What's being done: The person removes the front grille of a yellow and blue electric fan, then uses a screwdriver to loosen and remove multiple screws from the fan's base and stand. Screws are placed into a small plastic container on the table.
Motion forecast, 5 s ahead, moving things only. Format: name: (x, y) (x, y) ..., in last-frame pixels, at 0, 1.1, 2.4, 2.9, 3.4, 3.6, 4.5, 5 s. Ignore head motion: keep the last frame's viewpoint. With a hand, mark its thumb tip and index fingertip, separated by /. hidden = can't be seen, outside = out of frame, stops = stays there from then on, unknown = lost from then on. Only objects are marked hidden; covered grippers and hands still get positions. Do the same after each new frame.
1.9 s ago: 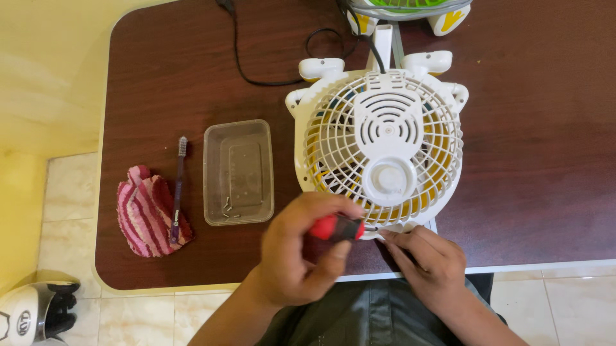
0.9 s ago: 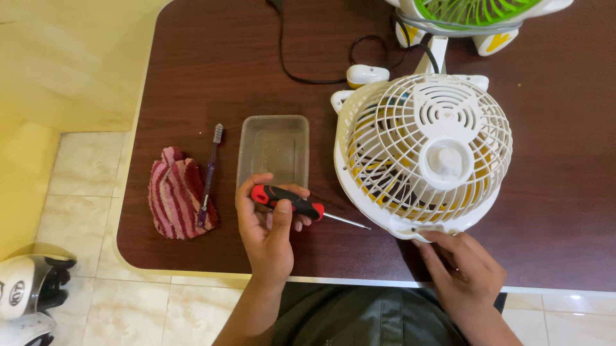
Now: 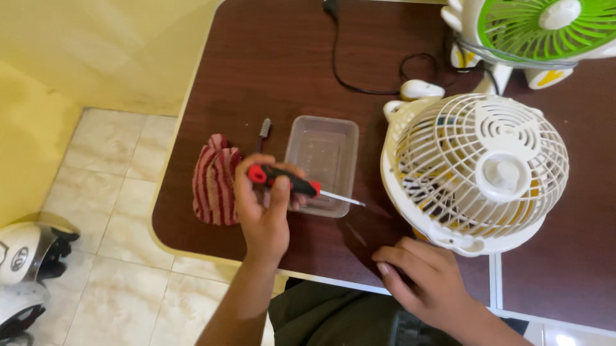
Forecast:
red and black screwdriver: (304, 186) (268, 131) (289, 153) (286, 151) (288, 155) (290, 156) (284, 173) (286, 202)
small metal screw: hidden hidden (330, 201) (334, 199) (346, 208) (346, 208) (342, 203) (358, 216)
left hand: (283, 179)/(271, 160) (289, 122)/(270, 90) (277, 123)/(269, 103) (264, 120)/(261, 102) (269, 130)/(267, 107) (270, 131)/(269, 107) (278, 181)/(254, 143) (257, 204)/(237, 178)
right hand: (383, 264)/(380, 254) (329, 218)/(323, 203) (337, 212)/(340, 193) (343, 211)/(341, 205) (349, 204)/(345, 205) (349, 203)/(345, 204) (347, 202)/(344, 207) (364, 216)/(361, 216)

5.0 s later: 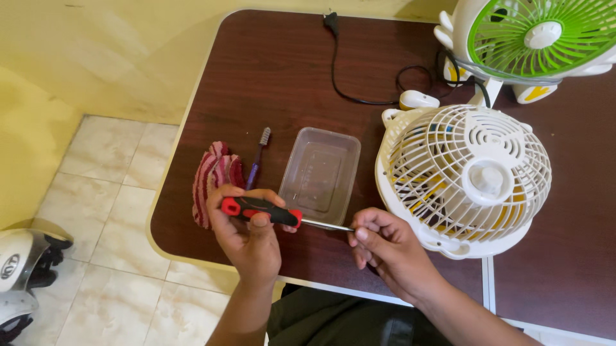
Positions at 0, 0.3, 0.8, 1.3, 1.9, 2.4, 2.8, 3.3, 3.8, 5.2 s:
red and black screwdriver: (287, 216) (306, 220) (307, 227) (302, 227) (291, 236) (311, 228) (316, 225) (357, 228) (377, 232) (388, 230)
white and yellow electric fan: (461, 178) (461, 178) (461, 178) (461, 178) (461, 178) (461, 178) (461, 178) (461, 178) (461, 178) (441, 182)
small metal screw: (354, 231) (379, 244) (380, 247) (376, 246) (368, 242) (386, 247) (391, 252) (432, 261) (453, 265) (464, 266)
left hand: (259, 217)/(239, 191) (274, 216)/(261, 190) (277, 227)/(259, 197) (272, 228)/(252, 195) (262, 239)/(237, 211) (273, 219)/(269, 203) (277, 214)/(276, 195) (322, 215)/(316, 194) (346, 219)/(337, 197) (358, 217)/(350, 198)
right hand: (360, 231)/(358, 231) (381, 252)/(376, 242) (388, 251)/(381, 251) (382, 247)/(380, 248) (369, 249)/(375, 241) (366, 255)/(372, 232) (426, 287)/(420, 276) (541, 249)/(539, 225) (528, 238)/(509, 233) (506, 226)/(483, 211)

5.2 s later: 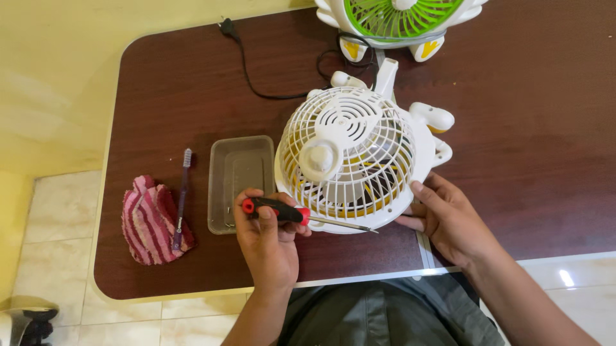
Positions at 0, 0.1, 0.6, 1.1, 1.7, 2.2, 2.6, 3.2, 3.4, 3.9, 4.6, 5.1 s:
red and black screwdriver: (299, 215) (302, 215) (308, 213) (314, 222) (338, 231) (355, 229) (372, 226) (379, 209) (375, 210) (369, 206) (359, 207) (357, 212)
white and yellow electric fan: (353, 157) (355, 156) (368, 155) (368, 157) (370, 157) (371, 155) (372, 153) (373, 156) (373, 156) (372, 156) (371, 158) (370, 161)
small metal screw: (373, 231) (376, 231) (380, 229) (380, 228) (378, 221) (381, 216) hidden hidden hidden (386, 215) (381, 220) (381, 224)
left hand: (262, 210)/(261, 195) (264, 209)/(262, 193) (272, 207)/(268, 191) (299, 225)/(272, 199) (349, 245)/(324, 215) (372, 251)/(350, 208) (394, 247)/(382, 196) (358, 221)/(389, 177) (376, 228)/(378, 183) (370, 217)/(379, 179) (366, 218)/(365, 179) (365, 226)/(345, 188)
right hand: (418, 182)/(404, 173) (416, 186)/(403, 178) (418, 206)/(413, 186) (413, 210)/(410, 187) (413, 212)/(417, 182) (415, 210)/(420, 180) (416, 210)/(420, 181) (417, 213)/(422, 185) (417, 213)/(422, 184) (417, 212)/(422, 182) (415, 212)/(419, 182) (414, 214)/(417, 186)

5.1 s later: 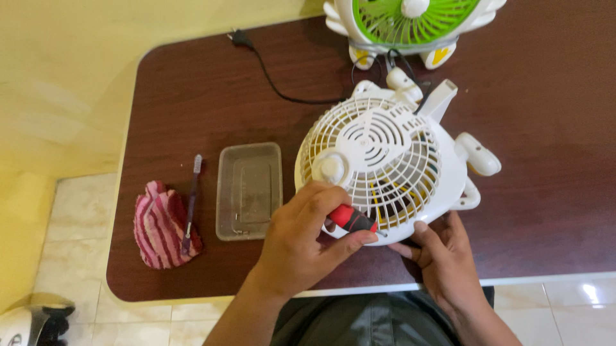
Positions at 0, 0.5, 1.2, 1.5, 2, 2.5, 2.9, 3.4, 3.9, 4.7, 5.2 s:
red and black screwdriver: (360, 222) (361, 221) (357, 221) (357, 228) (361, 225) (360, 221) (356, 225) (372, 235) (373, 231) (361, 225) (359, 227)
left hand: (368, 236)/(347, 198) (341, 233)/(355, 180) (349, 239)/(348, 184) (374, 242)/(355, 202) (351, 236)/(363, 204) (363, 232)/(361, 192) (382, 232)/(368, 198) (387, 254)/(385, 216) (354, 244)/(392, 208) (388, 235)/(387, 205) (380, 243)/(371, 208)

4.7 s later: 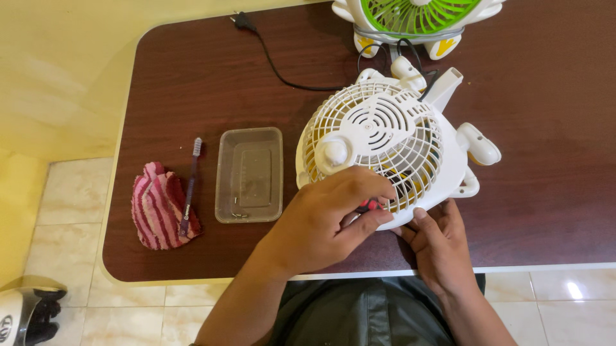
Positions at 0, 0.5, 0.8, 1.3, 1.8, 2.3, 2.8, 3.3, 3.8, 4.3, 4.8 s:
red and black screwdriver: (368, 206) (365, 208) (370, 211) (368, 210) (371, 214) (364, 207) (359, 207) (365, 205) (362, 200) (377, 202) (387, 199)
left hand: (394, 217)/(395, 186) (386, 225)/(378, 190) (362, 229)/(380, 192) (395, 231)/(381, 185) (384, 237)/(376, 205) (371, 217)/(367, 190) (370, 216)/(360, 190) (385, 228)/(384, 197) (368, 211)/(384, 163) (392, 218)/(398, 172) (403, 215)/(398, 184)
right hand: (419, 210)/(422, 183) (420, 210)/(423, 182) (420, 210)/(423, 183) (419, 210)/(423, 184) (419, 210)/(421, 184) (419, 211)/(422, 183) (419, 210)/(422, 183) (419, 210)/(422, 185) (409, 215)/(395, 205) (396, 219)/(397, 197) (398, 220)/(398, 199)

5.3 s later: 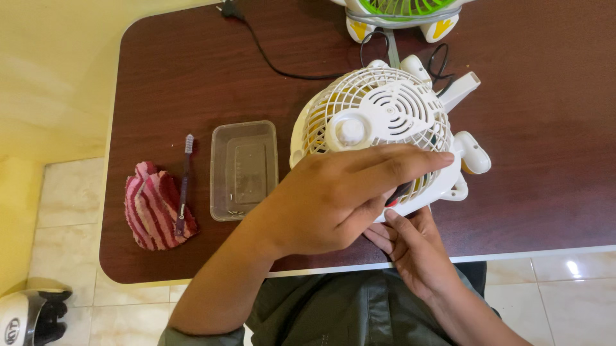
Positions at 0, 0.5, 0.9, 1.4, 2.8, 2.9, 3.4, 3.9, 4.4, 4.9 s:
red and black screwdriver: (398, 193) (386, 195) (389, 186) (390, 175) (403, 187) (402, 186) (416, 195) (320, 177) (253, 200) (185, 207)
left hand: (392, 197)/(435, 161) (414, 194)/(435, 165) (393, 204)/(412, 175) (419, 186)/(397, 159) (398, 206)/(419, 178) (417, 214)/(415, 168) (411, 216)/(440, 177) (340, 187)/(308, 132) (230, 193)/(223, 165) (154, 203)/(152, 185)
right hand: (392, 213)/(397, 189) (394, 213)/(398, 187) (393, 212)/(399, 186) (393, 212)/(398, 188) (396, 211)/(399, 188) (398, 212)/(402, 183) (398, 213)/(399, 188) (391, 212)/(398, 187) (391, 218)/(385, 200) (378, 227)/(356, 229)

